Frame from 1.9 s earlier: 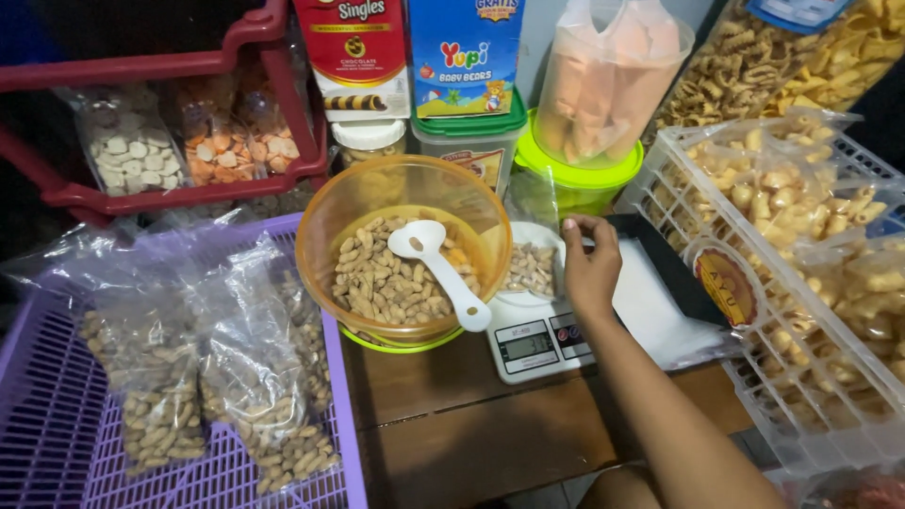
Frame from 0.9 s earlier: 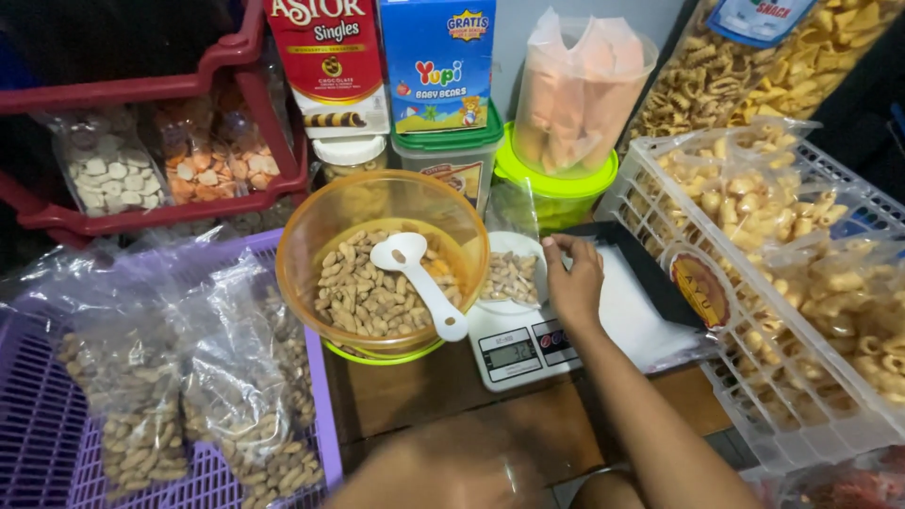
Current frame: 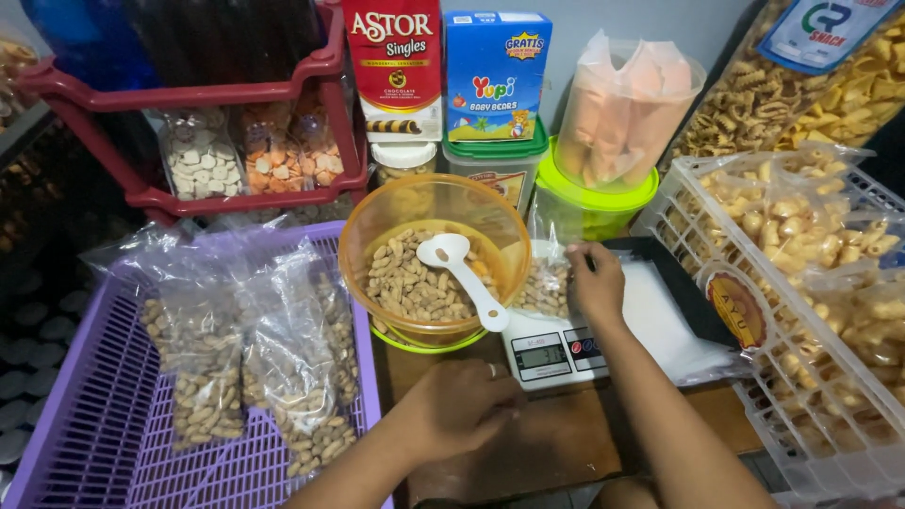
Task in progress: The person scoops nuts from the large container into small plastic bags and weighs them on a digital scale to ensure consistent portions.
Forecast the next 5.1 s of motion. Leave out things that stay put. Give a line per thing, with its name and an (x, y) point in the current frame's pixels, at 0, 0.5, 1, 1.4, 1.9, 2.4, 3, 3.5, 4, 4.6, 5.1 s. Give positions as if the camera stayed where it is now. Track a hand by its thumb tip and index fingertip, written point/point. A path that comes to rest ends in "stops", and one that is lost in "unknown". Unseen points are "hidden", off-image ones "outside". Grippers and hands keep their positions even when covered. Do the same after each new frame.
small clear bag filled with nuts: (546, 274) (605, 291) (350, 370) (236, 400) (252, 414) stops
small clear plastic bag: hidden hidden hidden hidden hidden hidden (653, 310) (568, 360) (581, 406) (529, 441) (494, 437)
left hand: (513, 414)/(513, 410) (552, 411)/(529, 326) (375, 408)/(371, 344) (251, 407)/(250, 395) (268, 375)/(237, 350) (333, 415)/(325, 331) (542, 448)/(543, 443) (564, 418)/(520, 348) (541, 398)/(524, 350) (488, 402)/(492, 397) (453, 430)/(458, 420)
right hand: (572, 250)/(570, 255) (676, 246)/(669, 260) (507, 324)/(490, 318) (504, 324)/(493, 321) (620, 257)/(605, 256) (656, 284)/(655, 279) (650, 306)/(655, 305) (598, 312)/(611, 320) (566, 368)/(580, 363) (552, 388)/(519, 395) (552, 427)/(555, 444)

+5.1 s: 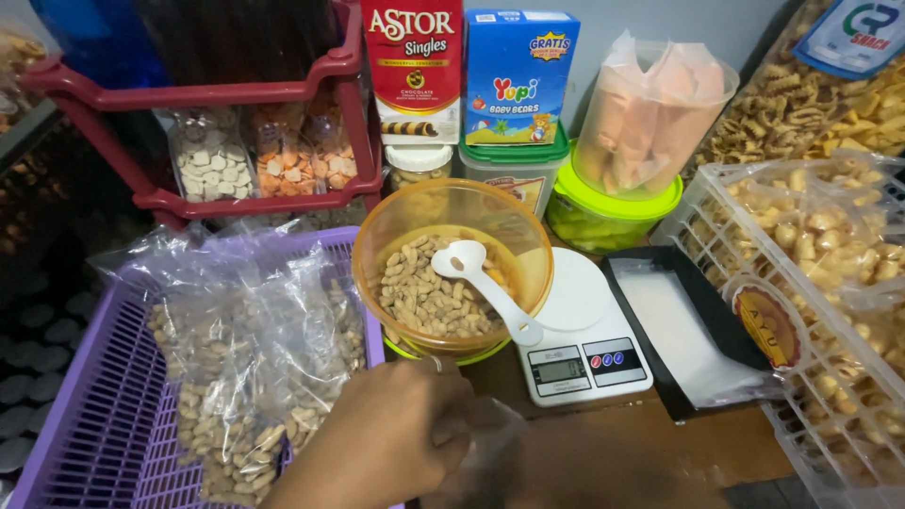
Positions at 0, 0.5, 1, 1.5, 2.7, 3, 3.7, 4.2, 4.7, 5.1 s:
small clear plastic bag: (488, 445) (473, 425) (467, 427) (476, 425) (476, 403) (463, 385) (468, 363) (453, 384) (441, 393) (434, 394)
white plastic scoop: (488, 287) (488, 287) (501, 284) (510, 256) (551, 285) (546, 288) (573, 272) (568, 299) (553, 331) (548, 340)
left hand: (447, 438)/(452, 427) (403, 396)/(432, 402) (414, 399)/(439, 397) (399, 402)/(454, 379) (412, 390)/(467, 369) (421, 371)/(457, 369) (430, 370)/(457, 321) (431, 360)/(447, 333) (442, 349)/(439, 326) (438, 341)/(438, 311)

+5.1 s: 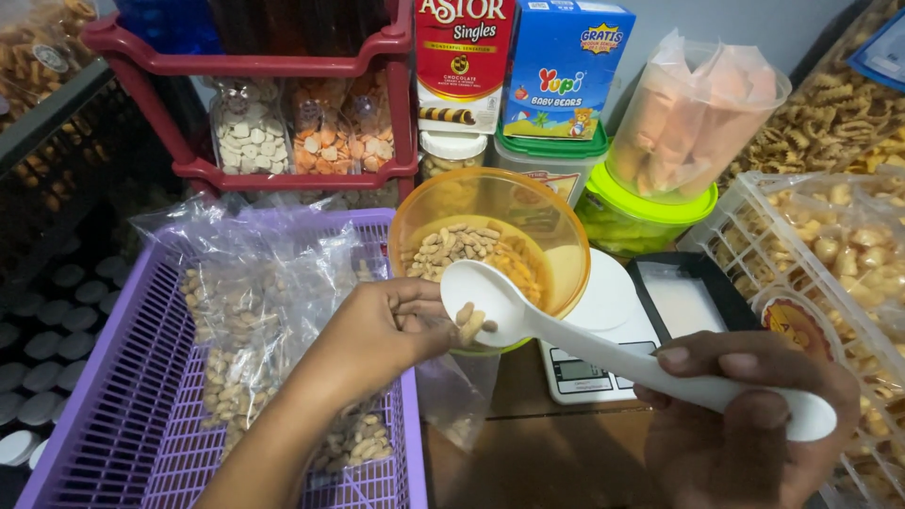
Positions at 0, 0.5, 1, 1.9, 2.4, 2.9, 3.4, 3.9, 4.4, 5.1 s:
small clear plastic bag: (457, 389) (454, 372) (440, 370) (472, 373) (460, 381) (459, 374) (457, 371) (453, 363) (444, 368) (457, 379)
white plastic scoop: (587, 344) (591, 289) (533, 273) (589, 269) (591, 272) (599, 297) (577, 349) (578, 302) (559, 295) (566, 284)
left hand: (465, 336)/(464, 306) (441, 330)/(444, 331) (409, 333)/(448, 338) (444, 346)/(478, 315) (450, 338)/(474, 328) (454, 337)/(467, 303) (451, 330)/(459, 299) (437, 333)/(460, 290) (425, 329)/(453, 330) (431, 336)/(469, 333)
right hand: (773, 408)/(755, 368) (695, 345)/(682, 323) (575, 267)/(565, 265) (720, 271)/(710, 265) (705, 264)/(697, 260) (780, 321)/(769, 308) (742, 445)/(737, 415) (677, 377)/(680, 370) (615, 267)/(609, 266) (646, 251)/(638, 250)

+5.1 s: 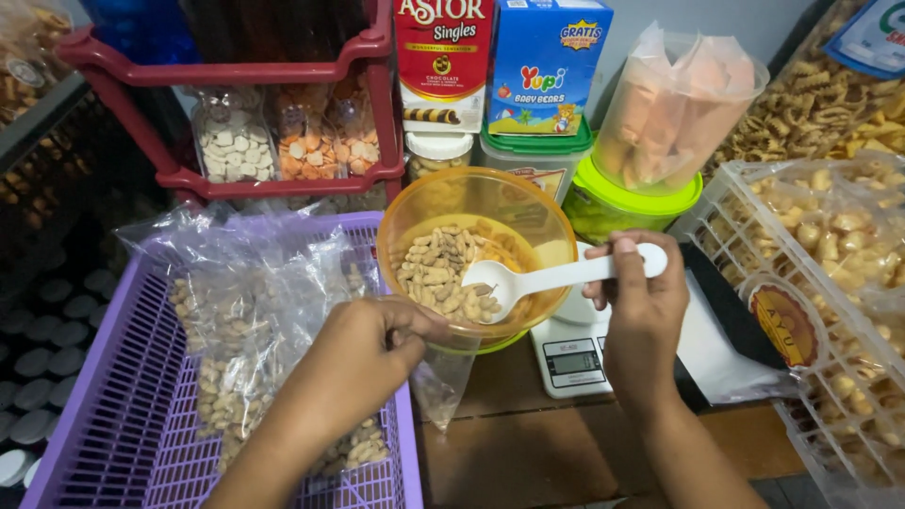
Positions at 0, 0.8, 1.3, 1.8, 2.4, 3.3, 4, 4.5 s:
white plastic scoop: (549, 279) (572, 263) (596, 293) (534, 349) (557, 274) (574, 261) (583, 286) (561, 326)
left hand: (414, 338)/(452, 332) (421, 340)/(458, 317) (438, 329)/(446, 300) (428, 322)/(437, 289) (429, 320)/(448, 296) (433, 320)/(453, 303) (438, 323)/(452, 298) (441, 320)/(450, 295)
right hand: (626, 243)/(618, 242) (686, 246)/(681, 242) (772, 300)/(768, 282) (684, 446)/(614, 404) (609, 285)/(605, 271) (680, 235)/(671, 232) (763, 295)/(751, 284) (745, 392)/(742, 373)

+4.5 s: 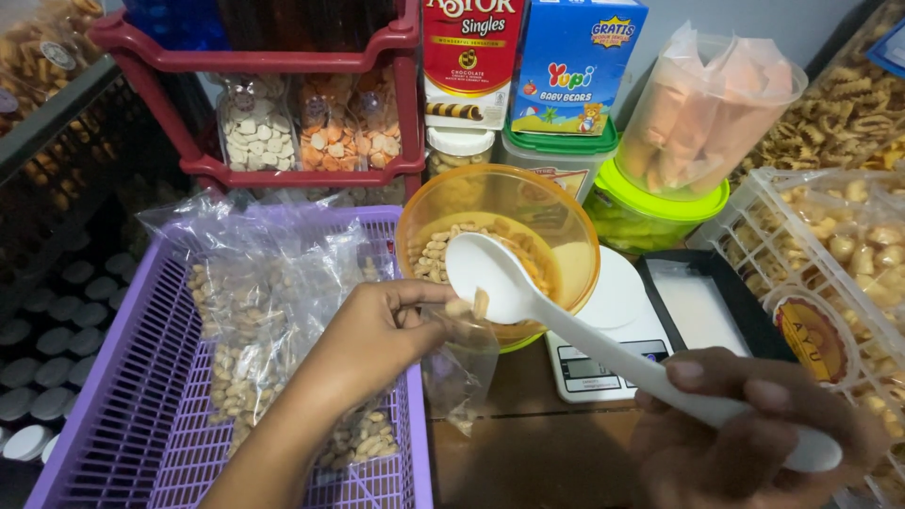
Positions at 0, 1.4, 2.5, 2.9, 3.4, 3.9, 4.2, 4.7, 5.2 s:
white plastic scoop: (587, 339) (568, 278) (606, 275) (587, 344) (568, 296) (576, 293) (568, 291) (571, 285) (612, 278)
left hand: (460, 324)/(469, 300) (437, 337)/(459, 307) (446, 331)/(467, 298) (442, 333)/(463, 297) (438, 331)/(463, 294) (439, 331)/(464, 297) (433, 331)/(449, 297) (431, 333)/(450, 298) (438, 332)/(461, 297)
right hand: (786, 421)/(781, 400) (659, 254)/(643, 250) (770, 271)/(760, 270) (754, 410)/(724, 401) (628, 303)/(622, 285) (651, 264)/(644, 255) (669, 253)/(653, 242) (693, 252)/(677, 240) (781, 269)/(771, 269)

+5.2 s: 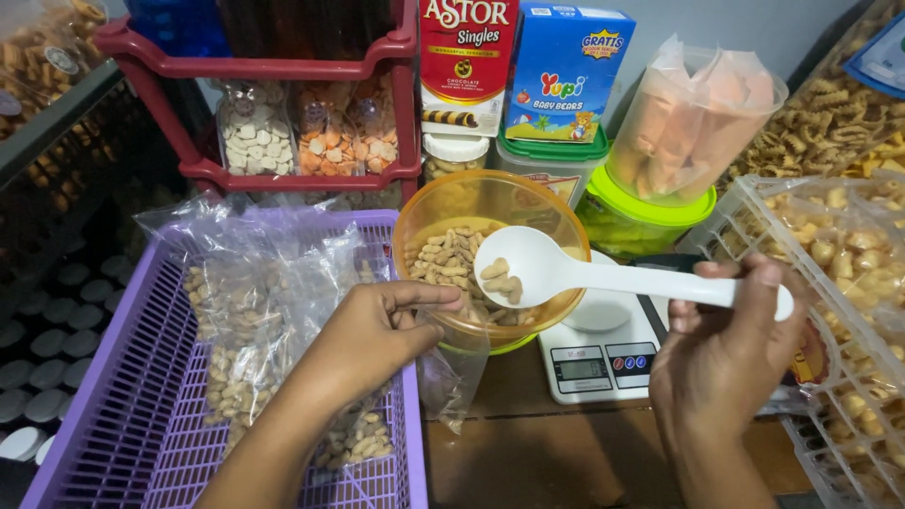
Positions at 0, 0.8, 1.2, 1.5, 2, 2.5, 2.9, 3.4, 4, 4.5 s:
small clear plastic bag: (452, 376) (454, 375) (453, 375) (453, 377) (453, 375) (454, 377) (454, 376) (457, 372) (520, 368) (542, 345)
white plastic scoop: (605, 277) (571, 325) (563, 287) (569, 288) (604, 276) (595, 306) (574, 337) (558, 270) (559, 284) (559, 284)
left hand: (436, 330)/(458, 296) (438, 330)/(461, 298) (432, 337)/(450, 299) (431, 335)/(450, 297) (437, 330)/(461, 296) (439, 330)/(461, 301) (441, 330)/(455, 295) (444, 331)/(468, 294) (491, 335)/(511, 292) (550, 421)/(547, 361)
right hand: (766, 267)/(757, 268) (731, 412)/(664, 378) (608, 265)/(605, 248) (664, 251)/(654, 238) (747, 259)/(735, 254) (794, 345)/(782, 316) (784, 423)/(773, 400) (656, 263)/(654, 255) (495, 382)/(496, 348) (592, 312)/(571, 315)

